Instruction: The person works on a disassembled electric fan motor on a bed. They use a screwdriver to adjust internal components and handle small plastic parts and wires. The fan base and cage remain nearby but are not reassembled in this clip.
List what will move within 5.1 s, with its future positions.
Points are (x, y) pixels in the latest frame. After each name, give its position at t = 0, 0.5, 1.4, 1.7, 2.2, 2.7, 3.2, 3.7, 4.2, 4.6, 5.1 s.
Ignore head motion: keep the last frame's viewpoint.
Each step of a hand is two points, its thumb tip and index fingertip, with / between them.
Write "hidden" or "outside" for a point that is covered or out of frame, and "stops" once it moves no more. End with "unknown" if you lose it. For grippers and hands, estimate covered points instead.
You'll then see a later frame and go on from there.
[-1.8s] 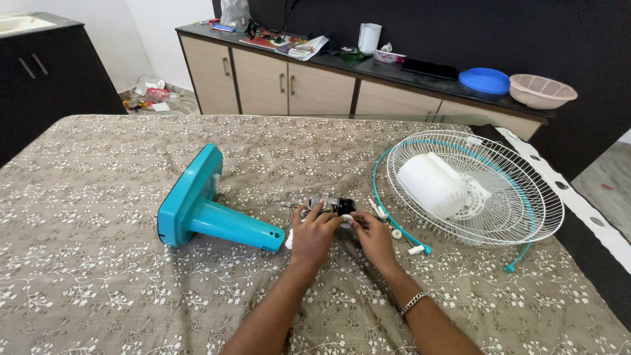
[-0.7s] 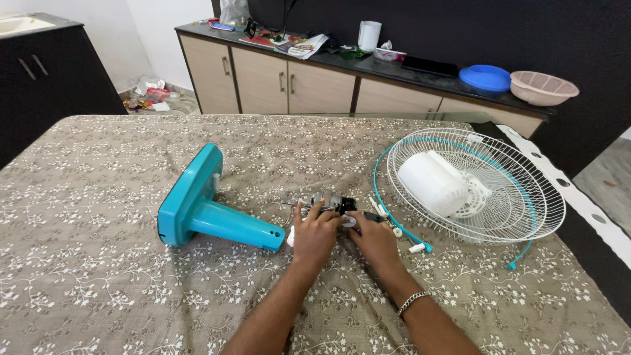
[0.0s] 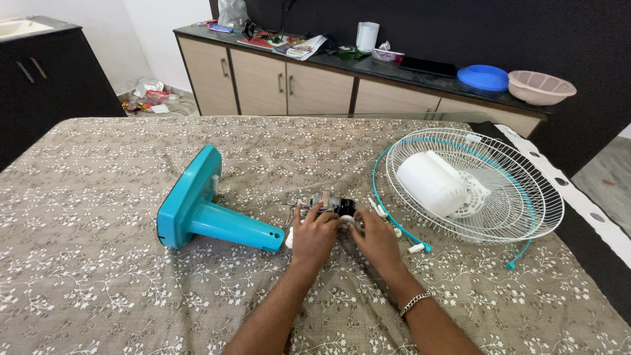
left hand: (334, 225)/(339, 221) (338, 225)/(338, 223) (341, 225)/(347, 195) (341, 226)/(350, 197) (340, 228)/(348, 197) (341, 226)/(351, 194) (341, 225)/(348, 193) (340, 228)/(351, 200) (337, 229)/(352, 203) (340, 227)/(353, 210) (341, 233)/(354, 212)

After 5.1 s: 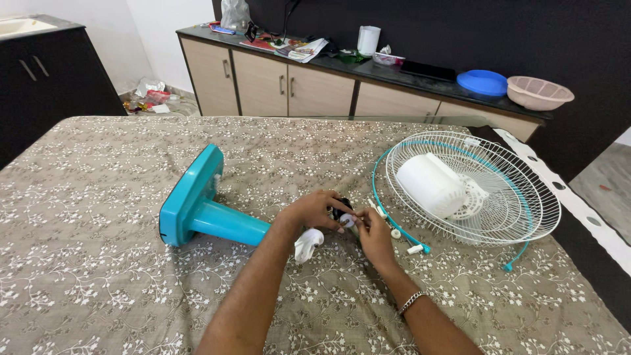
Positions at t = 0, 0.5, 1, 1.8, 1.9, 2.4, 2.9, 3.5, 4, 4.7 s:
right hand: (356, 219)/(358, 216) (355, 220)/(358, 217) (355, 220)/(357, 217) (390, 239)/(389, 236) (401, 233)/(393, 225) (407, 228)/(402, 227) (385, 228)/(386, 226) (385, 231)/(385, 227) (389, 226)/(387, 220) (380, 232)/(383, 231)

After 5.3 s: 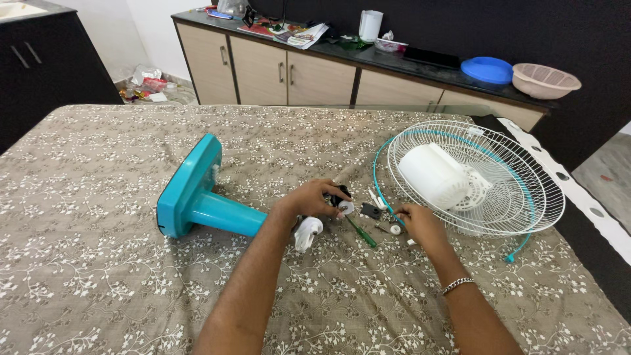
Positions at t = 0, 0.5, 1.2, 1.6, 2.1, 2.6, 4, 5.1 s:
right hand: (399, 216)/(394, 213) (406, 215)/(399, 214) (396, 223)/(395, 217) (401, 219)/(402, 220) (391, 222)/(398, 221) (375, 203)/(380, 202) (349, 212)/(345, 209) (347, 216)/(346, 209)

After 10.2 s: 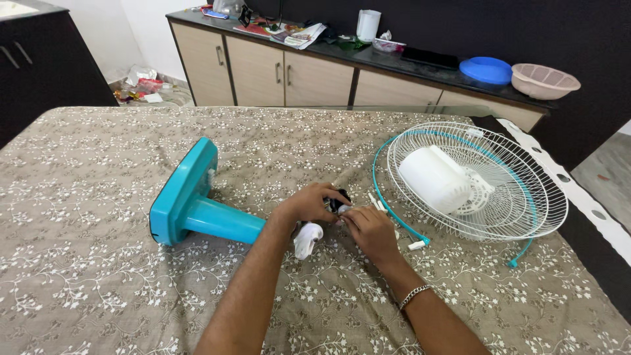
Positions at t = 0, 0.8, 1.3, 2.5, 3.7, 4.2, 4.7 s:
right hand: (344, 221)/(347, 214) (341, 222)/(346, 214) (355, 234)/(362, 227) (353, 235)/(360, 228) (349, 234)/(350, 230) (346, 236)/(347, 229) (347, 236)/(342, 226)

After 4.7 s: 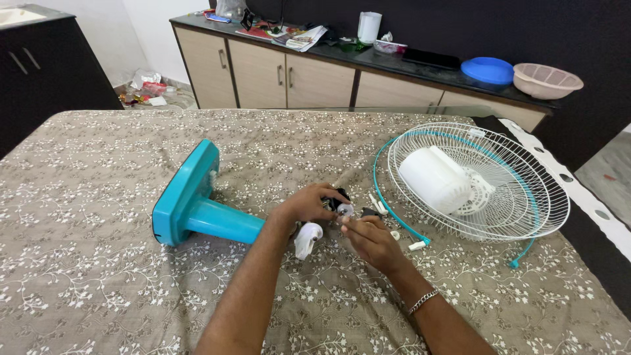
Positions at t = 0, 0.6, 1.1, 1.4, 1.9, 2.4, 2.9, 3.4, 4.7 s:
right hand: (347, 238)/(342, 228) (351, 240)/(344, 234) (348, 246)/(339, 238) (351, 235)/(349, 223) (345, 239)/(339, 232) (354, 229)/(369, 227) (357, 231)/(368, 224) (353, 236)/(354, 231) (352, 228)/(355, 232)

